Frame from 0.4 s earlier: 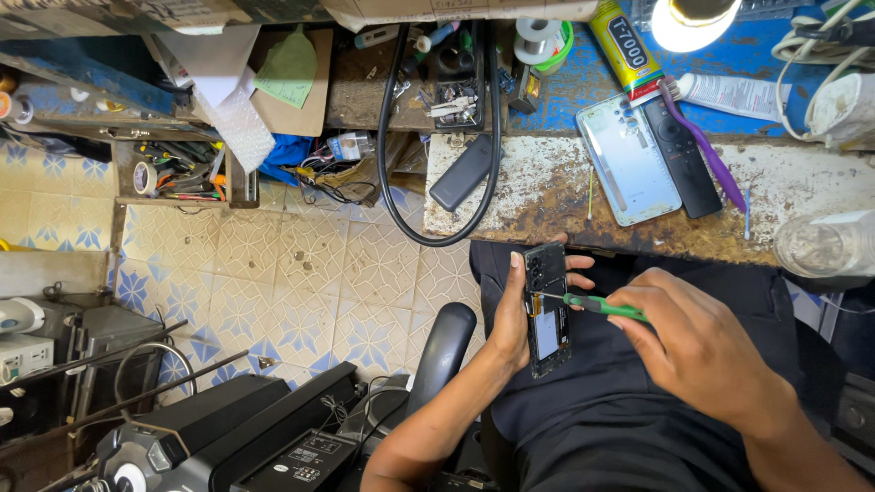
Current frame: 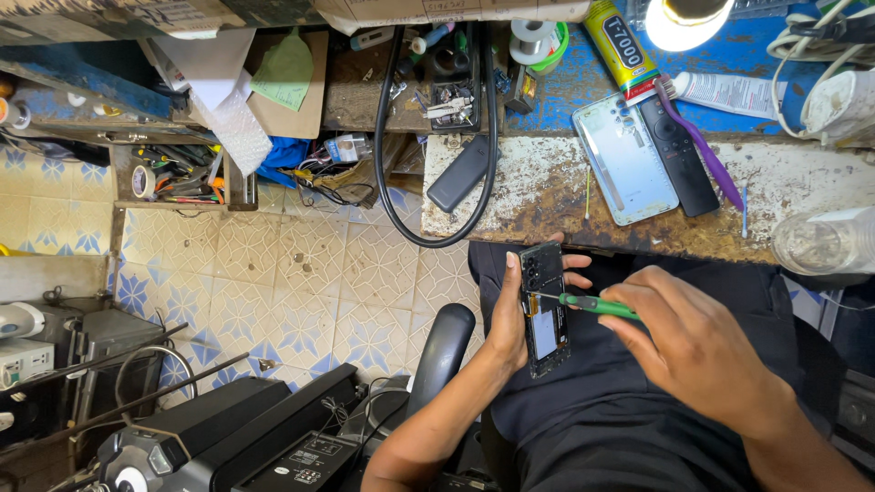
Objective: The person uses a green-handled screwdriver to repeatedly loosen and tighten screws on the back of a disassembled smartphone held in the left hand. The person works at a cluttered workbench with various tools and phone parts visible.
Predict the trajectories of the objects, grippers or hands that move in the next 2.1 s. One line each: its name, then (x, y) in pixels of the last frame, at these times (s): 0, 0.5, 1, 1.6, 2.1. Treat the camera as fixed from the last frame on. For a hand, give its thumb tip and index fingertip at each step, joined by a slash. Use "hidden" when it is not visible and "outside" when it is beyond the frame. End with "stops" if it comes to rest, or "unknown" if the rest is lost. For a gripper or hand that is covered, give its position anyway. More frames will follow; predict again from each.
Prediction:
green-handled screwdriver: (592, 303) (593, 302) (595, 301) (594, 300) (667, 214)
right hand: (604, 323)/(608, 301) (605, 322)/(611, 300) (607, 317)/(619, 303) (604, 316)/(621, 302) (696, 232)/(680, 201)

